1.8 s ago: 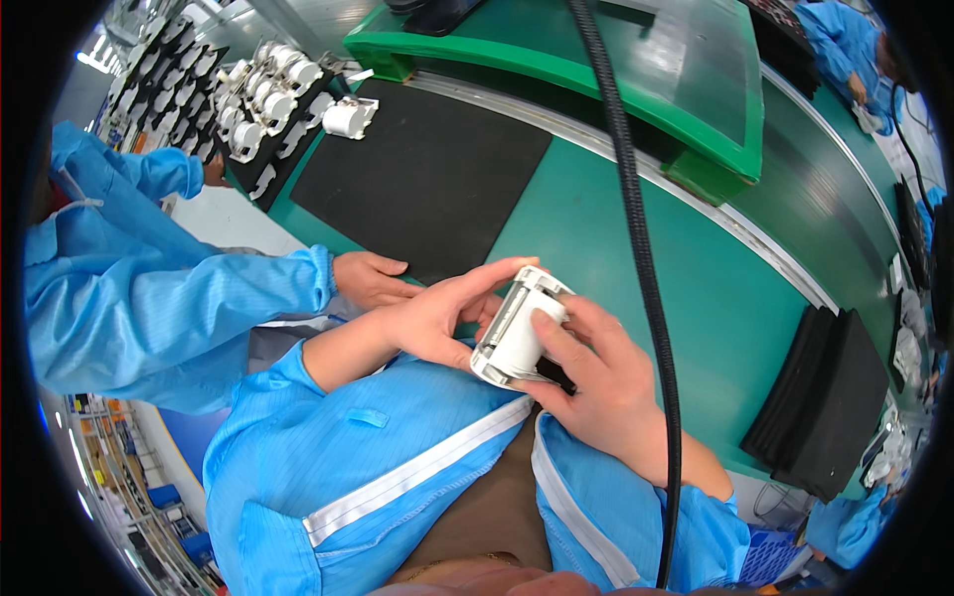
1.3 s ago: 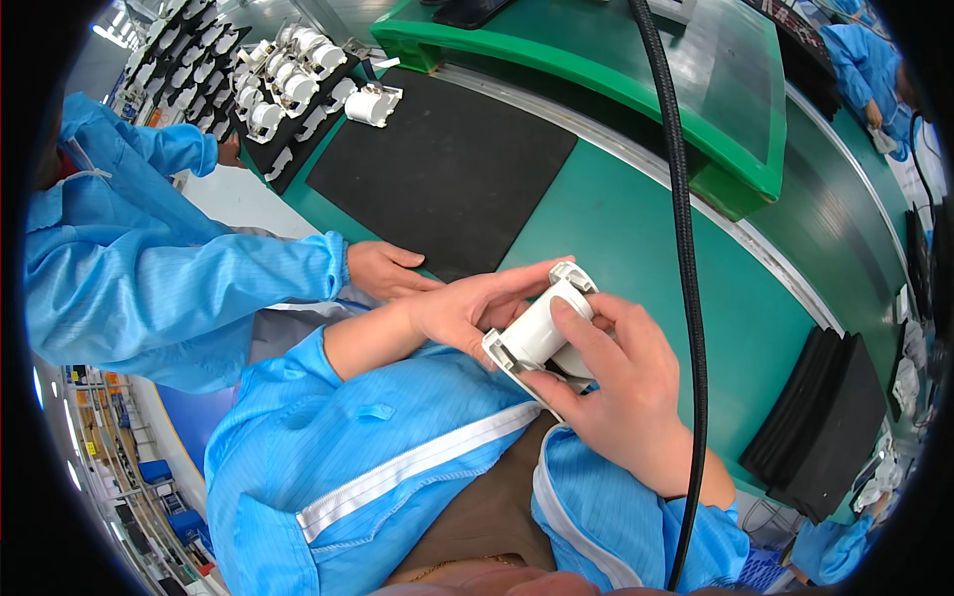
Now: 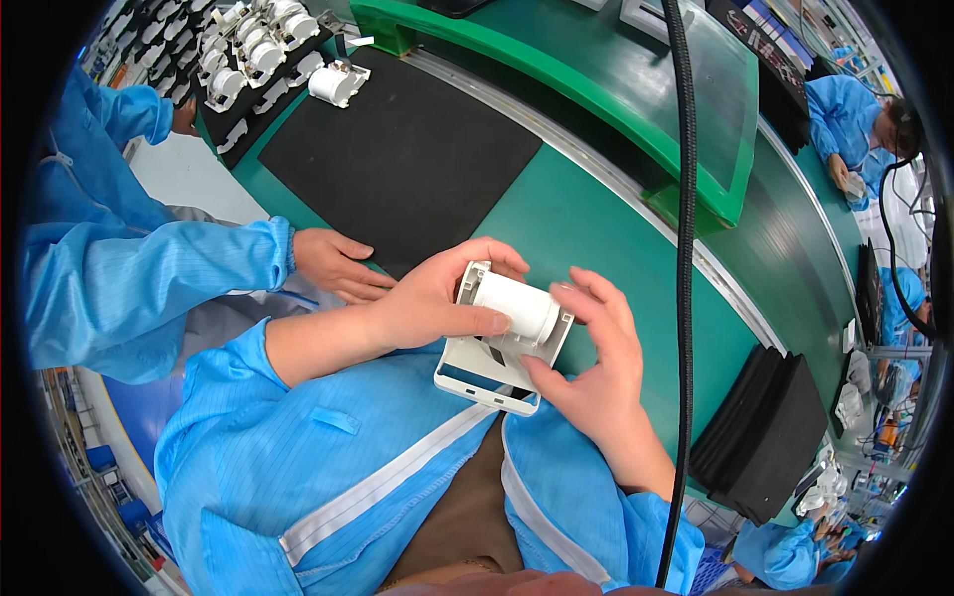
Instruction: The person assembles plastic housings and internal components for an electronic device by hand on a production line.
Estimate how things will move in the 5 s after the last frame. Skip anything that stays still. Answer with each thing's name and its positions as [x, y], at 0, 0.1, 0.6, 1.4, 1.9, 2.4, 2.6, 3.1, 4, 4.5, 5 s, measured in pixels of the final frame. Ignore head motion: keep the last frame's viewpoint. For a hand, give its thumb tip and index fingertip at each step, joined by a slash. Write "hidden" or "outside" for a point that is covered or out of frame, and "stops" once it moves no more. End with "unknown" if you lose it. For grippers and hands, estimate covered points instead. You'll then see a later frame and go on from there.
white plastic housing with roller assembly: [505, 334] [504, 335] [494, 350] [497, 352] [498, 353] [501, 351] [500, 349] [496, 353] [519, 337] stops
left hand: [507, 326]/[524, 271] [504, 323]/[519, 270] [494, 345]/[523, 275] [489, 345]/[514, 288] [488, 339]/[510, 283] [492, 340]/[516, 293] [489, 337]/[510, 287] [488, 343]/[513, 287] [502, 351]/[530, 276] [518, 334]/[518, 284] [511, 319]/[515, 284]
right hand: [535, 347]/[564, 284] [530, 353]/[570, 277] [519, 361]/[550, 276] [515, 366]/[551, 278] [513, 369]/[545, 282] unknown

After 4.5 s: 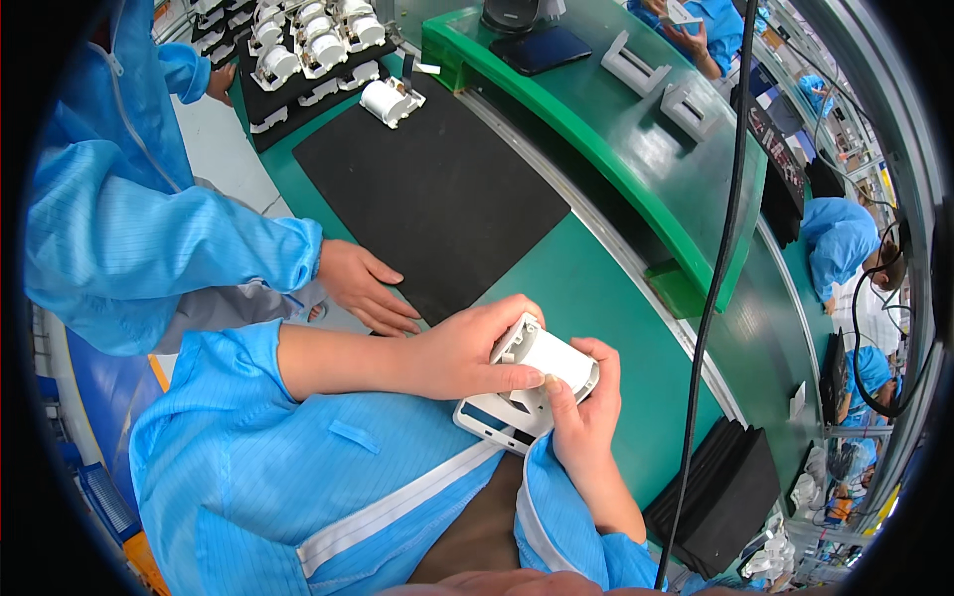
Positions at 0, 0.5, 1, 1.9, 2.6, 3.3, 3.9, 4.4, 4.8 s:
white plastic housing with roller assembly: [529, 380] [530, 378] [506, 391] [496, 398] [499, 398] [494, 403] [538, 365] [516, 354] [513, 358]
left hand: [537, 380]/[539, 336] [530, 366]/[534, 335] [510, 334]/[539, 341] [497, 327]/[536, 349] [511, 318]/[552, 352] [500, 328]/[547, 367] [504, 327]/[562, 290] [476, 398]/[551, 292] [473, 406]/[541, 302]
right hand: [546, 376]/[579, 343] [542, 374]/[580, 340] [528, 393]/[552, 354] [519, 402]/[544, 364] [517, 400]/[545, 364] [516, 411]/[545, 374] [548, 367]/[597, 320] [515, 393]/[559, 325] [511, 392]/[556, 332]

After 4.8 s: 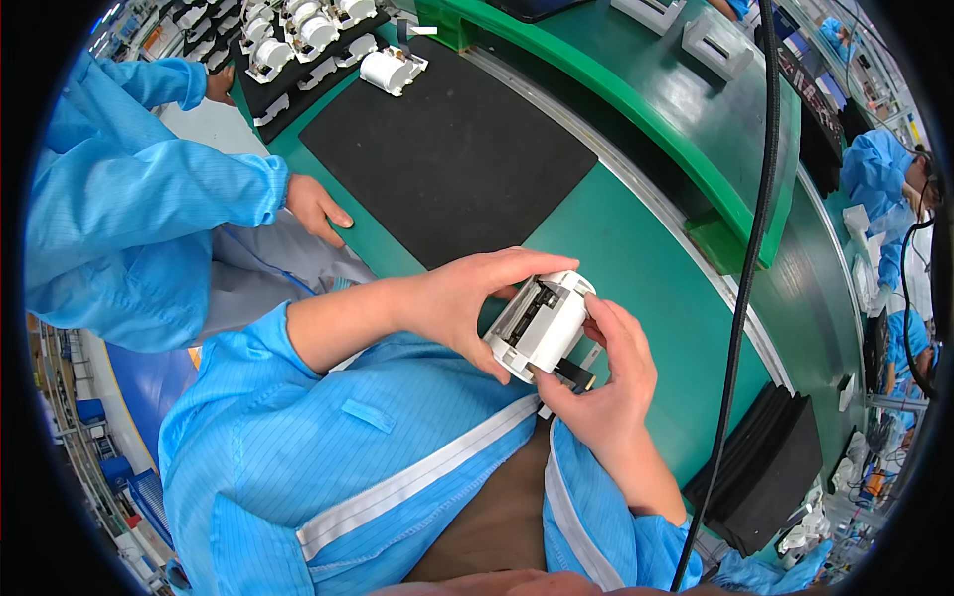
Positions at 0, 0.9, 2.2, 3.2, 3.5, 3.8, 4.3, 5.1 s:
white plastic housing with roller assembly: [543, 329] [532, 342] [538, 371] [536, 373] [537, 372] [536, 372] [561, 344] [626, 376]
left hand: [502, 383]/[571, 265] [488, 339]/[576, 272] [522, 361]/[579, 300] [529, 356]/[585, 301] [528, 360]/[580, 310] [525, 368]/[573, 323] [540, 333]/[574, 290] [579, 413]/[643, 301]
right hand: [543, 366]/[588, 298] [564, 363]/[570, 300] [564, 380]/[586, 327] [560, 381]/[586, 332] [563, 379]/[583, 332] [559, 377]/[582, 336] [573, 348]/[637, 273] [626, 391]/[684, 330]

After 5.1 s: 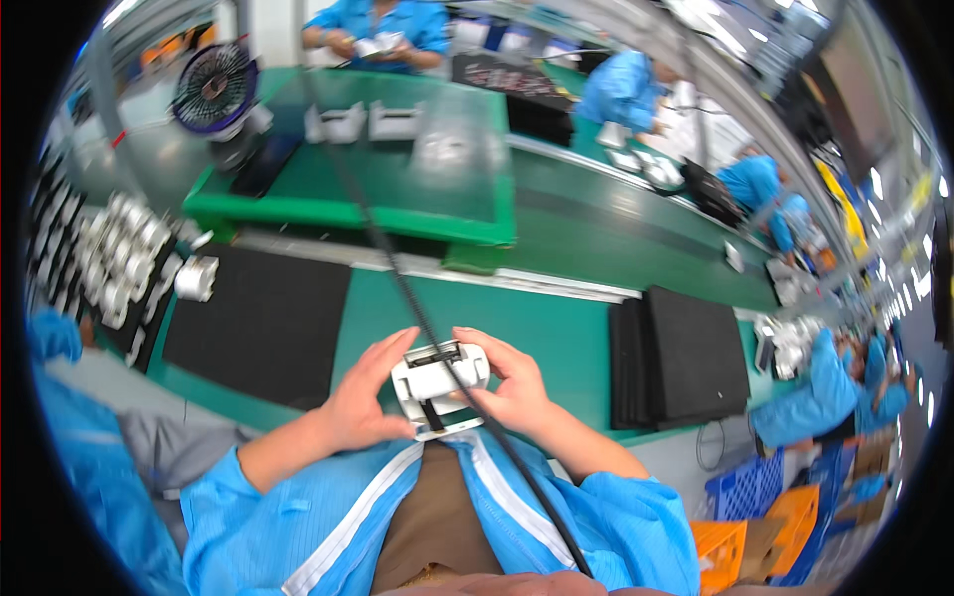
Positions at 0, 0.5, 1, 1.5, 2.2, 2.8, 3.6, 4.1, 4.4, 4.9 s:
white plastic housing with roller assembly: [440, 387] [736, 324] [727, 332] [731, 323] stops
white inner component with ribbon cable: [195, 277] [195, 277] [195, 277] [195, 277] [195, 277] [254, 307] [411, 320] [417, 348] [411, 368] [401, 370]
white plastic outer housing: hidden [443, 109] [443, 109] [443, 109] [456, 123] [317, 343] [337, 351] [345, 360] [342, 367] [341, 377]
left hand: [421, 430]/[409, 336] [361, 396]/[365, 355] [342, 397]/[341, 363] [309, 362]/[298, 332] [233, 350]/[210, 322] [262, 330]/[223, 279] [347, 399]/[314, 311] [366, 423]/[342, 321] [369, 429]/[343, 325] [382, 436]/[358, 332]
right hand: [453, 396]/[461, 332] [746, 323]/[756, 308] [743, 325]/[748, 309] [714, 263]/[711, 255] [498, 126]/[492, 125] [349, 386]/[336, 370] [423, 344]/[414, 289] [439, 381]/[428, 305] [430, 403]/[418, 332] [427, 407]/[409, 333]

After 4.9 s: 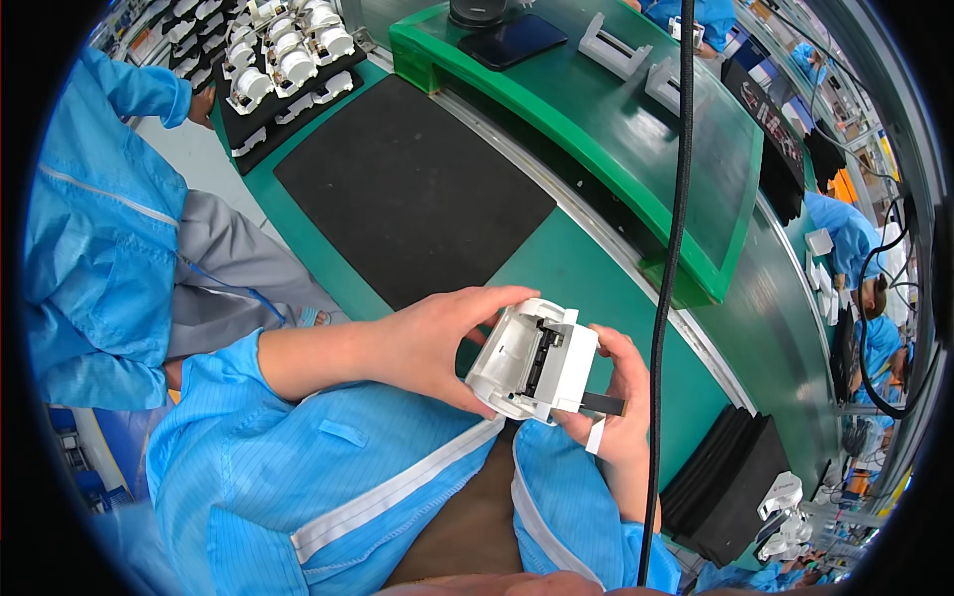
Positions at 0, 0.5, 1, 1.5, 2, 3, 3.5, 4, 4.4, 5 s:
white inner component with ribbon cable: [558, 367] [546, 371] [513, 380] [503, 387] [497, 384] [493, 379] [487, 377] [480, 371] [508, 361] [511, 341]
left hand: [486, 418]/[539, 294] [490, 411]/[535, 293] [480, 412]/[533, 310] [468, 406]/[520, 314] [470, 398]/[528, 316] [469, 396]/[523, 310] [463, 399]/[521, 307] [461, 403]/[518, 304] [471, 406]/[528, 292] [465, 398]/[526, 284]
right hand: [550, 416]/[589, 332] [529, 413]/[583, 344] [515, 421]/[546, 361] [505, 417]/[539, 364] [513, 417]/[542, 360] [508, 414]/[533, 368] [501, 413]/[528, 368] [492, 410]/[521, 360] [503, 401]/[539, 349] [520, 389]/[541, 336]

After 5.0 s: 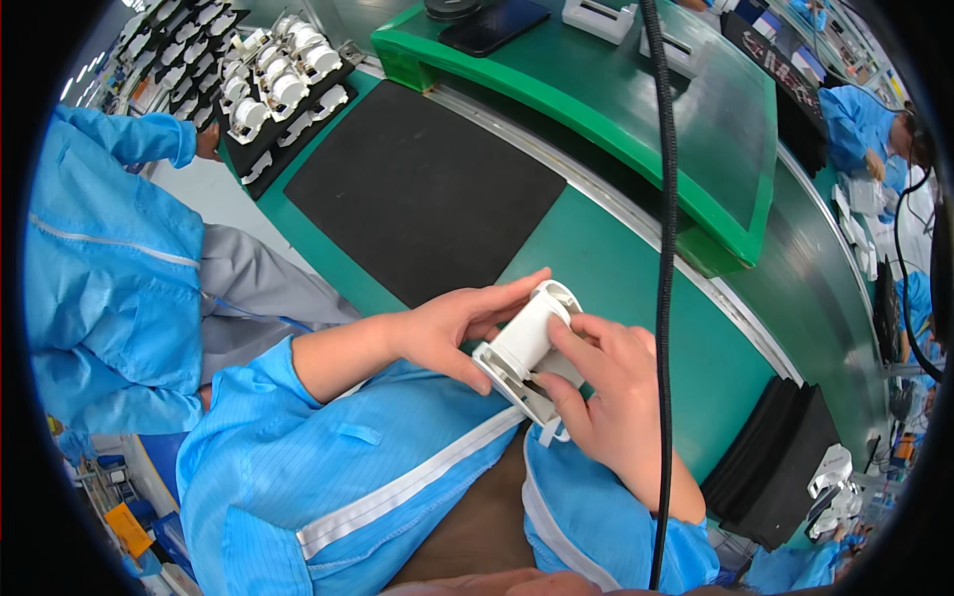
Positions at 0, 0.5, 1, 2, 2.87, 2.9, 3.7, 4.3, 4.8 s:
white inner component with ribbon cable: [531, 334] [551, 311] [516, 312] [634, 361] [827, 450] [828, 449] [814, 476] hidden hidden
white plastic outer housing: [531, 362] [541, 359] [517, 334] [620, 380] [808, 458] [808, 457] [807, 473] hidden hidden
black foam mat: [423, 191] [423, 191] [423, 191] [423, 191] [423, 191] [423, 191] [423, 191] [423, 191] [487, 219]
left hand: [487, 398]/[544, 272] [499, 325]/[542, 270] [494, 337]/[512, 273] [545, 387]/[594, 297] [499, 338]/[522, 275] [500, 341]/[524, 277] [506, 347]/[524, 279] [381, 261]/[355, 212] [403, 259]/[379, 210]
right hand: [545, 383]/[559, 326] [539, 350]/[559, 283] [524, 335]/[581, 260] [637, 390]/[690, 337] [815, 462]/[843, 441] [814, 463]/[845, 441] [836, 460]/[862, 415] [642, 202]/[642, 194] [596, 300]/[635, 258]

